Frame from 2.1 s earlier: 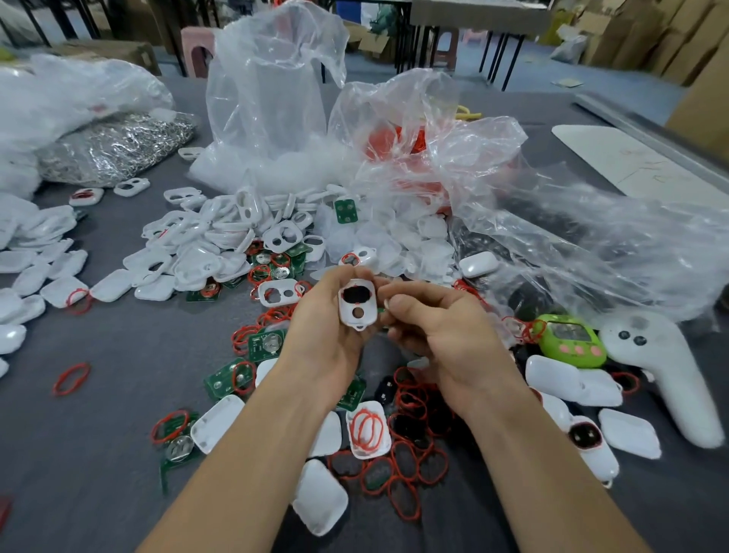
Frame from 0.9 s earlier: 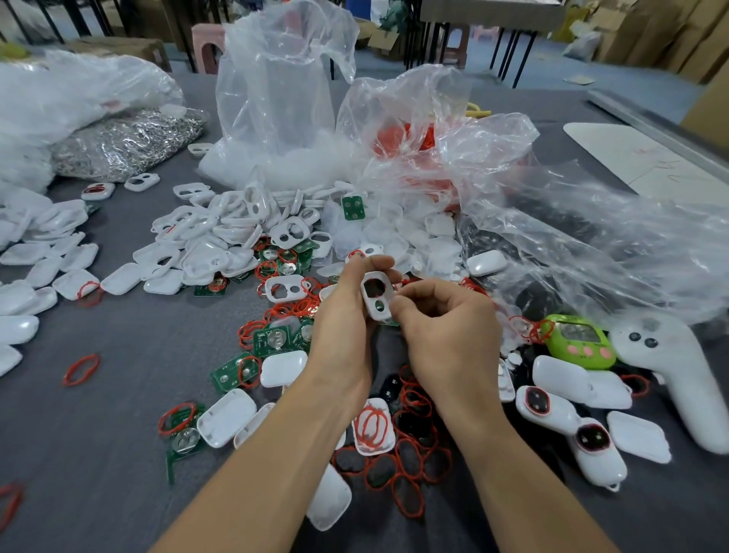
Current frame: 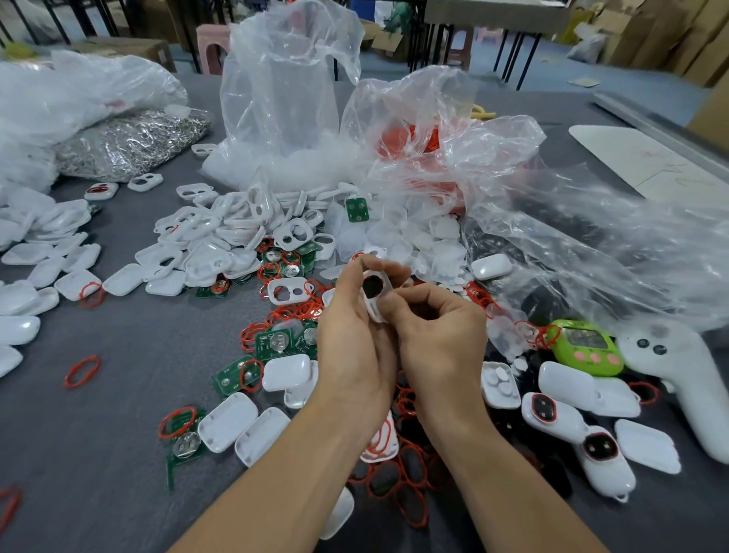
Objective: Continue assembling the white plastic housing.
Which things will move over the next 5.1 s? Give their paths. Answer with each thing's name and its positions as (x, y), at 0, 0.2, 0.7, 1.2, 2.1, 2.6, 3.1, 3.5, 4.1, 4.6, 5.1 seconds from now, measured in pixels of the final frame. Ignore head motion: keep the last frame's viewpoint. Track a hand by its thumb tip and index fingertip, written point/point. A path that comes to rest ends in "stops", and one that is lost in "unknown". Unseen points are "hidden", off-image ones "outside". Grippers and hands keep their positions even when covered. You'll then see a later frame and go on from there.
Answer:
white front housing with black oval window: (376, 295) (377, 296) (392, 295) (421, 295) (422, 304) (422, 302) (412, 305) (414, 303) (426, 300) (415, 303) (414, 302)
left hand: (380, 263)/(384, 269) (372, 266)/(396, 277) (399, 276)/(411, 271) (415, 304)/(423, 266) (415, 303)/(431, 274) (433, 320)/(442, 287) (418, 307)/(429, 292) (415, 312)/(430, 298) (401, 304)/(440, 307) (397, 291)/(417, 292) (404, 294)/(426, 286)
right hand: (379, 297)/(382, 295) (374, 297)/(385, 296) (379, 293)/(400, 301) (419, 295)/(432, 310) (417, 281)/(422, 287) (421, 283)/(424, 287) (427, 295)/(419, 294) (425, 289)/(422, 292) (431, 288)/(428, 290) (431, 288)/(440, 294) (407, 305)/(409, 306)

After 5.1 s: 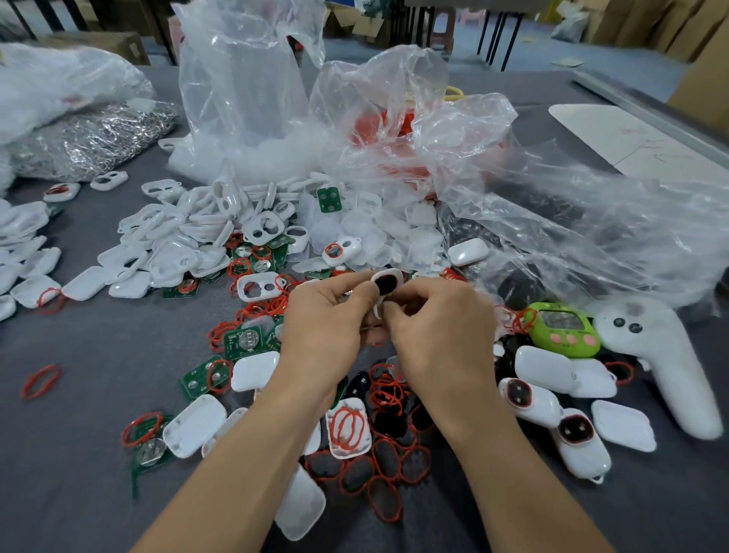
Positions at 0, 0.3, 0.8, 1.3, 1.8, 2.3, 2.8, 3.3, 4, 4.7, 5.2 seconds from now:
white front housing with black oval window: (386, 292) (381, 293) (381, 314) (384, 316) (400, 315) (391, 315) (396, 309) (391, 309) (397, 307) (397, 308) (382, 320)
left hand: (375, 284)/(397, 275) (365, 280)/(389, 278) (372, 290)/(388, 289) (374, 295)/(390, 295) (382, 328)/(405, 294) (382, 328)/(393, 301) (382, 315)/(394, 296) (388, 318)/(399, 316) (376, 316)/(401, 320) (385, 313)/(412, 315) (380, 300)/(393, 304)
right hand: (380, 296)/(381, 296) (394, 287)/(398, 294) (380, 311)/(380, 311) (379, 320)/(375, 309) (390, 320)/(389, 293) (389, 304)/(383, 299) (399, 295)/(391, 291) (396, 292)/(387, 287) (398, 288)/(398, 284) (399, 287)/(394, 284) (391, 295)/(380, 293)

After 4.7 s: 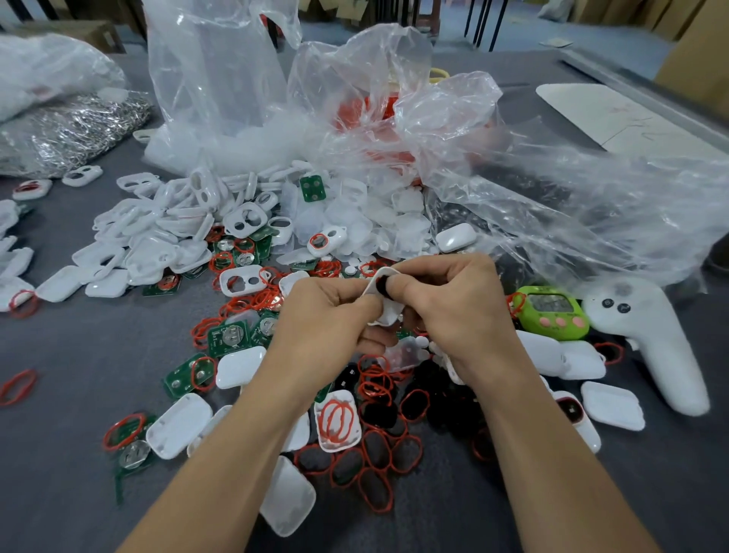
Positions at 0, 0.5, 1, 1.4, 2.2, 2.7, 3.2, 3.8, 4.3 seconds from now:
white front housing with black oval window: (384, 296) (369, 309) (313, 265) (329, 275) (360, 285) (359, 283) (349, 292) (371, 284) (352, 269)
small round white button: hidden hidden (319, 278) (330, 289) hidden hidden hidden hidden hidden
translucent silicone insert: hidden hidden hidden hidden (359, 285) (359, 282) (351, 294) (371, 284) (352, 269)
left hand: (373, 302)/(399, 303) (367, 289)/(380, 293) (306, 256)/(311, 266) (331, 255)/(330, 253) (344, 276)/(361, 262) (351, 291)/(364, 262) (350, 279)/(353, 271) (358, 267)/(394, 269) (337, 255)/(370, 249)
right hand: (385, 276)/(380, 272) (377, 284)/(366, 283) (415, 243)/(410, 234) (395, 222)/(394, 218) (349, 265)/(346, 258) (356, 250)/(356, 227) (351, 266)/(350, 272) (376, 266)/(375, 269) (402, 298)/(389, 300)

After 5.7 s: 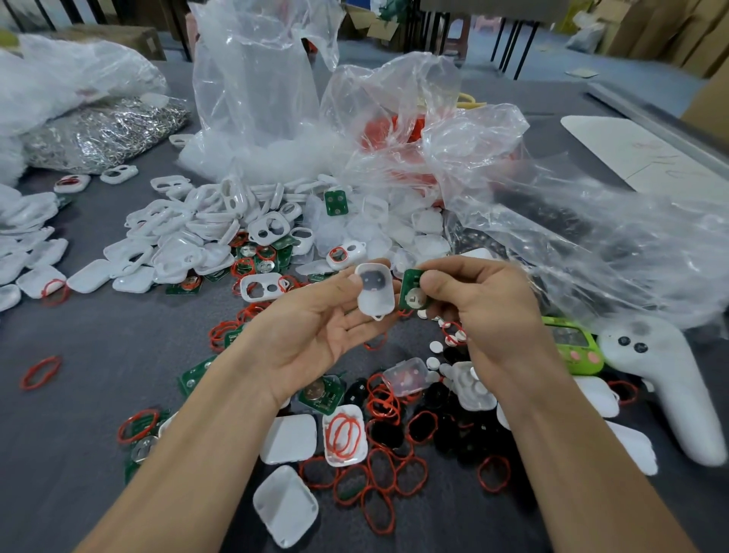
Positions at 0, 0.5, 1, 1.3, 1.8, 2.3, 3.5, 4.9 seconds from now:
white front housing with black oval window: (375, 291) (387, 303) (390, 304) (387, 302) (387, 301) (387, 303) (386, 304) (376, 303)
translucent silicone insert: (375, 291) (384, 306) (385, 308) (385, 310) (386, 312) hidden hidden hidden
green circuit board with coin battery: (415, 291) (399, 290) (392, 299) (389, 297) (391, 286) (386, 296) (386, 300) (376, 298)
left hand: (364, 278)/(389, 267) (378, 289)/(401, 279) (380, 290)/(405, 281) (376, 287)/(406, 280) (372, 280)/(407, 275) (371, 282)/(404, 281) (389, 310)/(408, 283) (377, 297)/(402, 286)
right hand: (419, 280)/(417, 279) (409, 274)/(405, 270) (402, 281)/(394, 275) (401, 277)/(390, 269) (405, 269)/(400, 259) (396, 276)/(391, 265) (394, 280)/(384, 271) (381, 302)/(370, 279)

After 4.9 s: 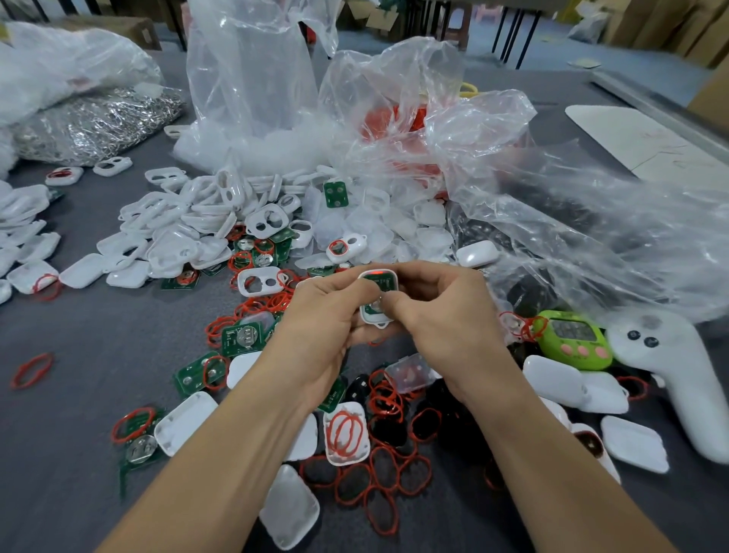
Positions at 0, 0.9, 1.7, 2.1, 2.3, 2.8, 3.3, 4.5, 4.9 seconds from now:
white front housing with black oval window: (378, 298) (350, 286) (341, 281) (309, 268) (293, 262) (300, 265) (347, 283) (361, 292) (363, 291)
green circuit board with coin battery: (378, 292) (350, 283) (341, 277) (309, 264) (292, 259) (300, 261) (346, 279) (350, 288) hidden
white plastic back cover: (300, 438) (300, 438) (300, 438) (300, 438) (300, 438) (360, 299) (383, 286) (370, 283) (364, 289)
left hand: (380, 292)/(406, 280) (345, 282)/(360, 269) (336, 280)/(351, 264) (304, 267)/(318, 255) (287, 263)/(302, 250) (296, 267)/(309, 253) (343, 282)/(359, 262) (348, 268)/(377, 265) (358, 285)/(380, 263)
right hand: (383, 297)/(372, 273) (425, 260)/(403, 224) (441, 272)/(425, 266) (417, 343)/(404, 322) (310, 407)/(303, 403) (351, 301)/(346, 302) (384, 296)/(381, 276) (378, 280)/(371, 255) (376, 281)/(366, 256)

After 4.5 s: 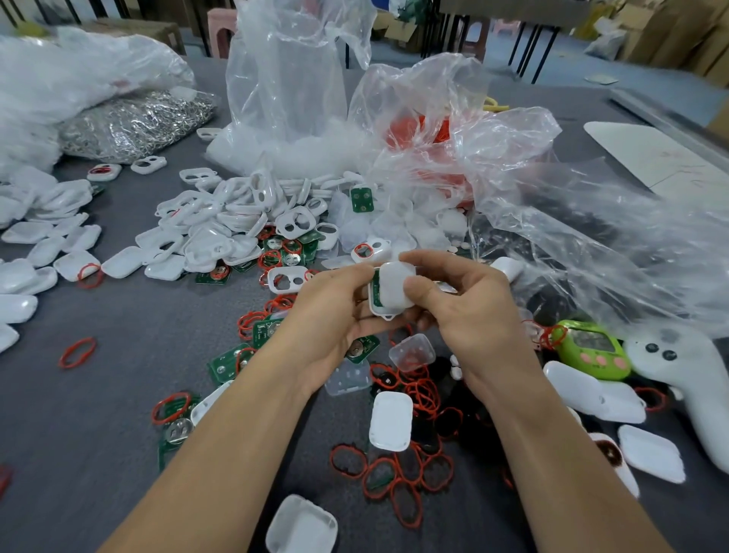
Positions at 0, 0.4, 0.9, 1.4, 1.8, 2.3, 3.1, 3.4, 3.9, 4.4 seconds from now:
white front housing with black oval window: (386, 294) (389, 293) (393, 295) (399, 298) (391, 292) (402, 295) (416, 278) (411, 290) (407, 299) (414, 296)
white plastic back cover: (396, 285) (389, 291) (393, 292) (399, 297) (391, 290) (402, 293) (424, 276) hidden hidden hidden
left hand: (375, 270)/(402, 268) (384, 287)/(407, 267) (394, 295)/(414, 269) (401, 284)/(421, 270) (392, 277)/(411, 264) (391, 299)/(401, 278) (406, 296)/(425, 252) (401, 280)/(411, 257) (409, 287)/(416, 269) (403, 285)/(413, 259)
right hand: (404, 283)/(400, 259) (401, 284)/(393, 260) (398, 279)/(402, 274) (404, 279)/(404, 280) (399, 283)/(393, 278) (396, 315)/(402, 303) (398, 280)/(385, 278) (408, 289)/(390, 277) (402, 315)/(382, 290) (402, 315)/(392, 286)

